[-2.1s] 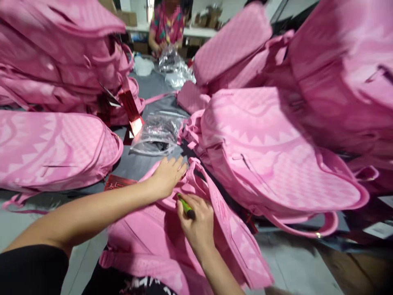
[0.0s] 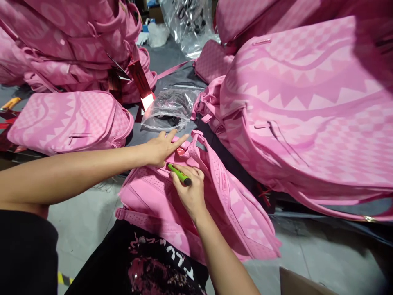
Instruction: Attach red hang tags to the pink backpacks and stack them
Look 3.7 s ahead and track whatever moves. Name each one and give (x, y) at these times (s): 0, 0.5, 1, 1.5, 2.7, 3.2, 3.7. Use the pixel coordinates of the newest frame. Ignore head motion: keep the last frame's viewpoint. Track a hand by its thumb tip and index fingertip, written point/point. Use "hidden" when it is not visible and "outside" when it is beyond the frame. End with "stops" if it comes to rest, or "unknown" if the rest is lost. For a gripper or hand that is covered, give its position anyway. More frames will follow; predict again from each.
green marker pen: (179, 175) (177, 179) (175, 175) (174, 173) (176, 172) (175, 171) (166, 172)
pink shark-print backpack: (193, 205) (195, 203) (197, 203) (197, 204) (177, 178) (178, 168) (184, 167)
left hand: (162, 163)/(187, 136) (161, 156)/(186, 135) (157, 157)/(180, 130) (157, 159)/(179, 132) (158, 171)/(179, 133) (155, 170)/(178, 134) (154, 162)/(175, 135)
right hand: (172, 172)/(171, 166) (169, 177)/(168, 169) (168, 174)/(166, 166) (167, 171)/(166, 164) (170, 171)/(168, 164) (166, 170)/(162, 164) (159, 170)/(157, 166)

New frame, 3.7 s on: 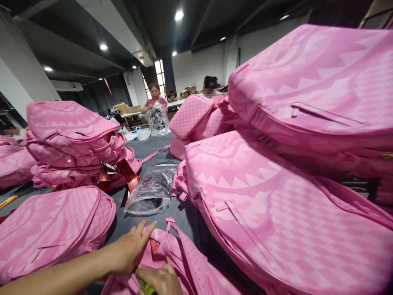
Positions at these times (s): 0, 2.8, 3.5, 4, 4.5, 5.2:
green marker pen: (146, 287) hidden hidden outside outside (181, 267)
pink shark-print backpack: (172, 270) (139, 293) (139, 293) outside outside outside
small black tag: hidden (141, 280) outside outside (165, 276) (169, 268)
left hand: (130, 270)/(154, 223) (132, 289)/(131, 283) outside (134, 293)/outside (146, 280)/(162, 224) (132, 266)/(149, 226)

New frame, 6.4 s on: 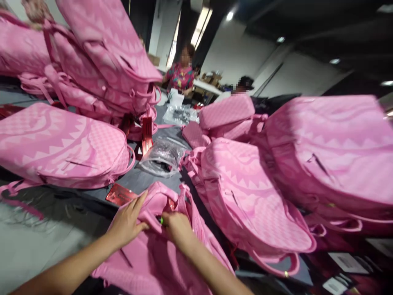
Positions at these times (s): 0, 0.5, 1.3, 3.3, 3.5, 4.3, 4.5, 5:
green marker pen: (162, 220) (155, 205) (155, 206) hidden hidden hidden (224, 204) outside
pink shark-print backpack: (161, 250) (163, 225) (164, 234) (182, 222) (138, 192) (43, 128) (73, 132) (73, 132)
pink shark-print backpack: (252, 197) (252, 197) (252, 197) hidden hidden (255, 196) (251, 194) (259, 200)
left hand: (144, 219)/(148, 190) (139, 217)/(146, 192) (141, 216)/(145, 192) (105, 268)/(106, 207) unknown
right hand: (164, 222)/(164, 221) (155, 210)/(154, 213) (152, 211)/(153, 213) unknown

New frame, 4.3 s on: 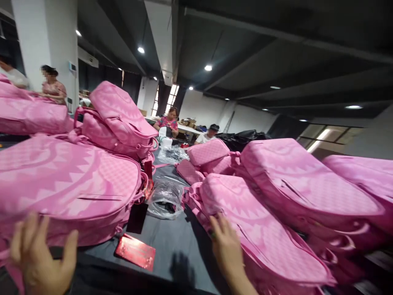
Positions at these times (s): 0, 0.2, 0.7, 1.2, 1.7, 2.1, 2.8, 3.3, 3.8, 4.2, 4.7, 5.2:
green marker pen: hidden (235, 244) outside outside outside outside outside (235, 289) (228, 280) (229, 280) (224, 278) (228, 292)
pink shark-print backpack: (64, 184) (89, 185) stops
pink shark-print backpack: (258, 229) (257, 229) (279, 240) outside outside outside (190, 294) (178, 279) (175, 273) (175, 270) (176, 276) outside
left hand: (80, 235)/(48, 221) (143, 254)/(148, 235) (189, 270)/(183, 260) (137, 259)/(133, 257) (199, 290)/(208, 279) (214, 278)/(207, 265) (198, 246)/(190, 232) (199, 273)/(194, 265) (203, 269)/(195, 265) (203, 270)/(194, 266) (203, 272)/(195, 266) (194, 254)/(192, 241)
right hand: (217, 232)/(209, 216) (247, 248)/(242, 233) (359, 243)/(348, 236) outside outside outside/(208, 294) outside (219, 272)/(216, 275) (212, 265)/(211, 271) (213, 266)/(212, 273) (211, 265)/(210, 271) (217, 280)/(215, 261)

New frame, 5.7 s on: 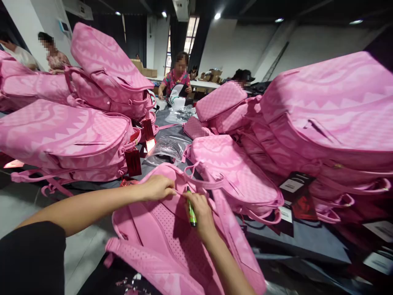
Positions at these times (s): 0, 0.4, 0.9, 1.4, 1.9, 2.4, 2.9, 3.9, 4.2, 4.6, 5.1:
green marker pen: (192, 214) (186, 223) (195, 219) (188, 202) (187, 206) (186, 204) (184, 202) (177, 202) (179, 202) (178, 206) (171, 201)
pink shark-print backpack: (181, 238) (178, 245) (178, 245) (176, 244) (177, 246) (178, 244) (176, 243) (180, 246) stops
left hand: (176, 193)/(172, 193) (175, 187)/(187, 165) (175, 196)/(194, 177) (175, 188)/(189, 168) (175, 186)/(187, 167) (176, 186)/(186, 167) (176, 186)/(187, 168) (164, 193)/(179, 166) (160, 185)/(178, 168) (157, 186)/(174, 165) (156, 183)/(172, 165)
right hand: (191, 205)/(184, 196) (182, 211)/(178, 205) (185, 210)/(188, 199) (180, 201)/(177, 197) (179, 200)/(175, 196) (178, 200)/(175, 198) (178, 200)/(175, 198) (171, 198)/(168, 191) (173, 199)/(169, 193) (171, 201)/(167, 195) (166, 199)/(162, 191)

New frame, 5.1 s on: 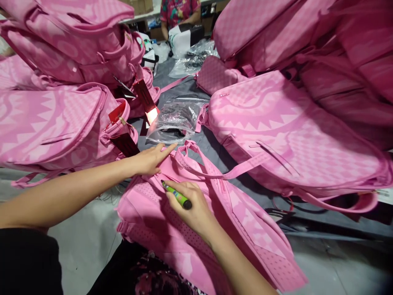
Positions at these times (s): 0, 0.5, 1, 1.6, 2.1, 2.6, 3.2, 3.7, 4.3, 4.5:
green marker pen: (177, 196) (174, 187) (173, 187) (169, 181) (176, 182) (177, 183) (177, 179) (177, 182) (199, 194) (203, 200)
pink shark-print backpack: (200, 225) (202, 225) (206, 223) (185, 202) (184, 191) stops
small black tag: hidden hidden hidden hidden hidden hidden hidden (164, 139) (174, 178) (170, 190)
left hand: (159, 170)/(177, 143) (158, 168)/(178, 144) (157, 167)/(177, 145) (157, 169)/(177, 145) (173, 136)/(181, 129) (185, 131)/(190, 131) (171, 139)/(170, 136) (168, 138)/(166, 139) (159, 177)/(174, 171) (156, 183)/(171, 180)
right hand: (169, 194)/(164, 184) (165, 184)/(163, 178) (165, 184)/(163, 177) (165, 181)/(161, 177) (169, 182)/(166, 179) (172, 182)/(168, 177) (169, 179)/(166, 180) (171, 178)/(169, 174) (183, 177)/(178, 171) (182, 183)/(180, 180)

